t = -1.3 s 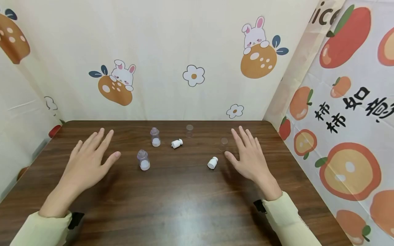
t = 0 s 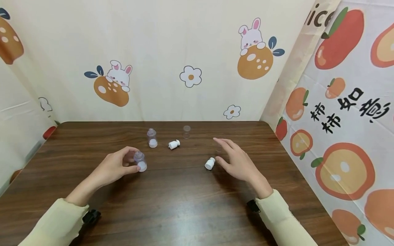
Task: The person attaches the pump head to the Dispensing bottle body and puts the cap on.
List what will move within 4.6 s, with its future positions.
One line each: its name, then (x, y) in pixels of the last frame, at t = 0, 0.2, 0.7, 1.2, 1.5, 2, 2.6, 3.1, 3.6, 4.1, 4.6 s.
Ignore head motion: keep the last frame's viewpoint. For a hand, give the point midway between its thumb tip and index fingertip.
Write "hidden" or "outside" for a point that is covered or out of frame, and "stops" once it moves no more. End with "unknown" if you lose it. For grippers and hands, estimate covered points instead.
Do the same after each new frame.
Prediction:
clear purple bottle body: (140, 161) (141, 162) (142, 161) (153, 159) (159, 157) (165, 157) (168, 158) (170, 157) (170, 156) (170, 156) (173, 155)
white pump head: (210, 163) (210, 163) (210, 163) (210, 163) (210, 163) (210, 163) (210, 163) (209, 162) (207, 157) (204, 150) (200, 147)
left hand: (139, 161) (140, 163) (144, 163) (155, 159) (160, 158) (166, 159) (169, 160) (171, 158) stops
right hand: (215, 149) (214, 149) (213, 150) (211, 155) (210, 158) (210, 164) (210, 165) (210, 165) (208, 160) (204, 153) (200, 150)

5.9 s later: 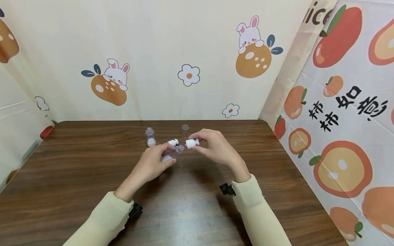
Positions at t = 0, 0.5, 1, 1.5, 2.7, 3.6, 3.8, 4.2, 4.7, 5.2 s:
right hand: (191, 144) (189, 146) (188, 147) (186, 149) (185, 148) (185, 148) (183, 145) (183, 148) stops

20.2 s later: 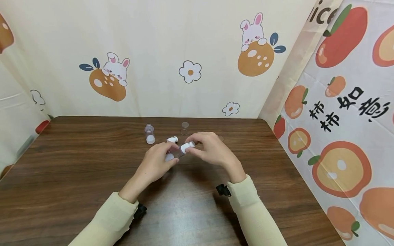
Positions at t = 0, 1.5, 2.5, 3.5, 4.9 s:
right hand: (185, 149) (186, 150) (186, 148) (194, 139) (219, 134)

